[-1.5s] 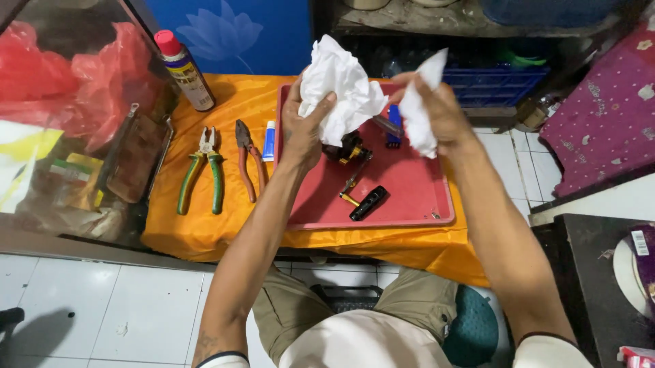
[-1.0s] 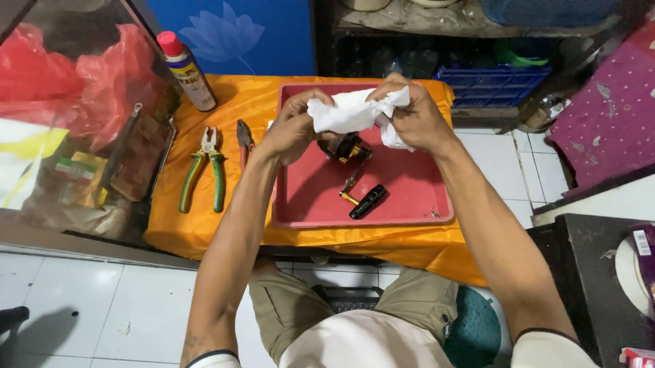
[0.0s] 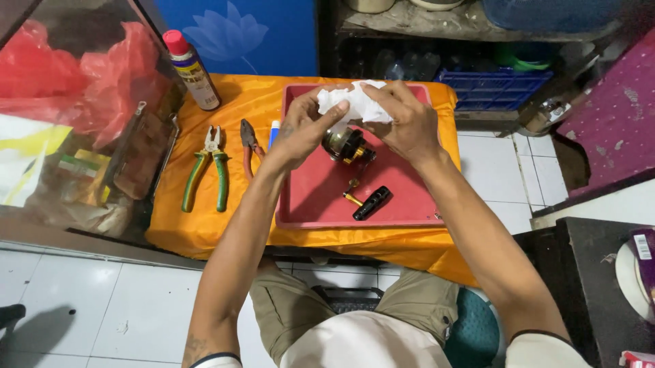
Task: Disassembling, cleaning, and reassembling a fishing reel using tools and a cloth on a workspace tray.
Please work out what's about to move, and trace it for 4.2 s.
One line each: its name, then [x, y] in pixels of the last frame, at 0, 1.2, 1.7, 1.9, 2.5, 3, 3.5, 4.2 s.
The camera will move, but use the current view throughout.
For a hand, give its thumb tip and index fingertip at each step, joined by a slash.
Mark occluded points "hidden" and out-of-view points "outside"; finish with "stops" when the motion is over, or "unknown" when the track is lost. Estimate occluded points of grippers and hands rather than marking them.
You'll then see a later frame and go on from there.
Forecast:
large white tissue: [370, 102] [374, 123] [400, 119] [400, 121] [420, 124] [421, 127] [419, 140] [423, 136]
small crumpled white tissue: [336, 101] [337, 106] [182, 131] [175, 137] [171, 138] stops
green-handled pliers: [210, 162] [210, 162] [210, 162] [210, 162] [218, 156] [205, 151] [240, 139] [240, 139]
red-handled pliers: [251, 147] [251, 147] [251, 147] [251, 147] [251, 147] [251, 147] [246, 147] [238, 142]
small red screwdriver: [387, 115] [387, 115] [387, 115] [387, 115] [387, 115] [387, 115] [387, 115] [406, 112]
left hand: [352, 109]/[352, 92] [342, 117]/[326, 98] [180, 144]/[179, 135] [189, 152]/[175, 145] [228, 163]/[193, 149] [220, 157]/[198, 130] [248, 157]/[232, 142] [258, 143]/[248, 131]
right hand: [361, 120]/[363, 88] [368, 111]/[359, 84] [399, 102]/[393, 78] [396, 103]/[390, 81] [414, 105]/[410, 86] [413, 109]/[411, 88] [413, 129]/[410, 108] [406, 134]/[414, 126]

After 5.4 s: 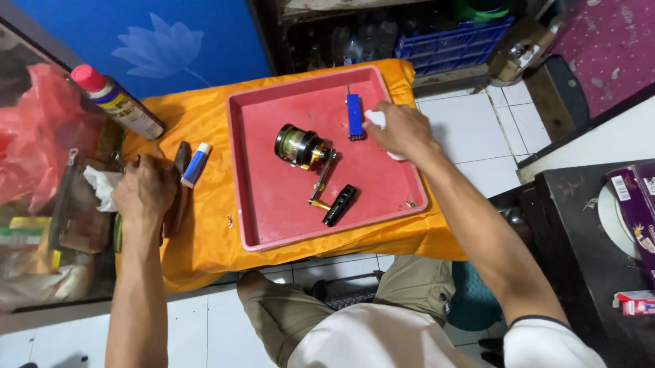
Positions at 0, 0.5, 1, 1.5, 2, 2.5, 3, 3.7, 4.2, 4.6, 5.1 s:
large white tissue: [381, 127] [373, 130] [360, 147] [379, 140] [383, 142] [394, 130] [429, 132] [339, 188] [385, 162] [364, 118] [305, 212]
black and gold fishing reel: [301, 147] [301, 147] [301, 147] [301, 147] [301, 147] [310, 148] [307, 129] [300, 119] [307, 145] [316, 158] [312, 151]
small red screwdriver: [157, 152] [162, 192] stops
blue folding multi-tool: [354, 116] [363, 112] [322, 104] [157, 155] [170, 159] [171, 181] stops
left hand: [161, 167]/[152, 165] [267, 162]/[265, 118] [341, 102]/[305, 77] [176, 164]/[147, 138] [183, 159]/[156, 139] [288, 178]/[310, 116] [316, 155]/[304, 103] [322, 140]/[287, 94] [331, 162]/[295, 111] [339, 187]/[309, 123] [326, 149]/[304, 119]
right hand: [364, 123]/[376, 111] [363, 137]/[374, 111] [337, 135]/[346, 110] [360, 128]/[371, 105] [373, 137]/[378, 113] [395, 112]/[398, 105] [434, 109]/[436, 107] [312, 199]/[321, 191] [378, 147]/[371, 141] [378, 110]/[386, 100] [331, 185]/[310, 167]

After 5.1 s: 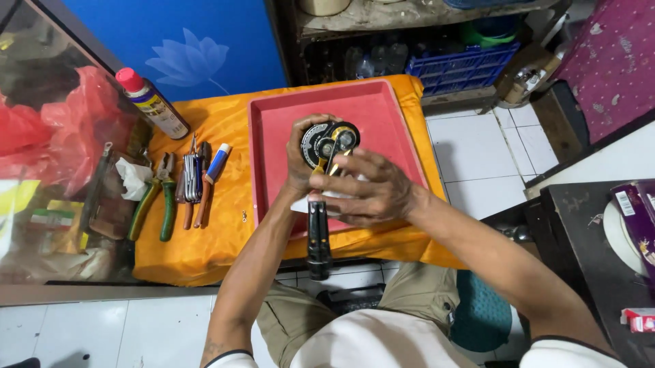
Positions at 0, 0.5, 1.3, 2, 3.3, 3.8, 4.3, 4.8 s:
large white tissue: [319, 200] [321, 194] [348, 195] [362, 147] [348, 117] [361, 144] [356, 127] [385, 125]
black and gold fishing reel: [327, 146] [324, 144] [326, 129] [327, 140] [326, 149] [336, 145] [334, 145] [348, 152]
left hand: [339, 148]/[320, 120] [341, 156]/[317, 120] [341, 136]/[313, 110] [349, 155]/[318, 116] [334, 174]/[307, 98] [316, 125]/[348, 120] [321, 124]/[344, 129] [313, 150]/[342, 122]
right hand: [345, 176]/[326, 159] [333, 197]/[312, 182] [344, 210]/[339, 173] [365, 181]/[366, 150] [330, 156]/[326, 130] [349, 187]/[339, 159] [348, 164]/[338, 132] [378, 129]/[366, 127]

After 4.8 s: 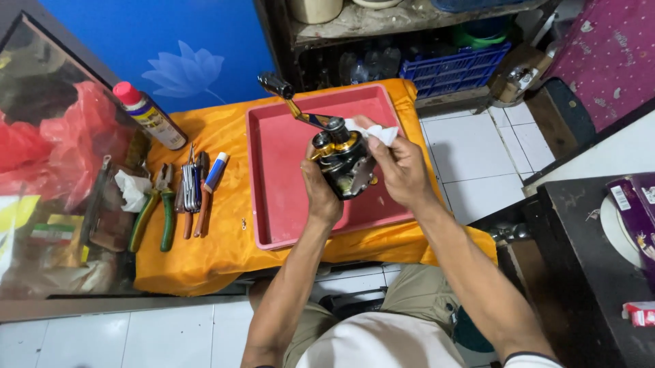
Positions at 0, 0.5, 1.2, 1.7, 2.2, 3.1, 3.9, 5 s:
large white tissue: [377, 133] [351, 152] [365, 167] [366, 158] [385, 150] [379, 140] [393, 149] [352, 164]
black and gold fishing reel: [342, 159] [333, 157] [339, 166] [335, 167] [348, 173] [348, 164] [350, 161] [324, 169]
left hand: [308, 159]/[336, 130] [317, 190]/[336, 143] [297, 175]/[346, 143] [286, 166]/[334, 138] [304, 179]/[340, 147] [323, 155]/[357, 135] [312, 137]/[359, 130] [294, 142]/[340, 137]
right hand: [370, 137]/[358, 135] [335, 184]/[333, 177] [345, 204]/[349, 177] [345, 188]/[357, 146] [368, 161]/[370, 138] [373, 148]/[363, 138] [404, 149]/[385, 146] [365, 181]/[361, 145]

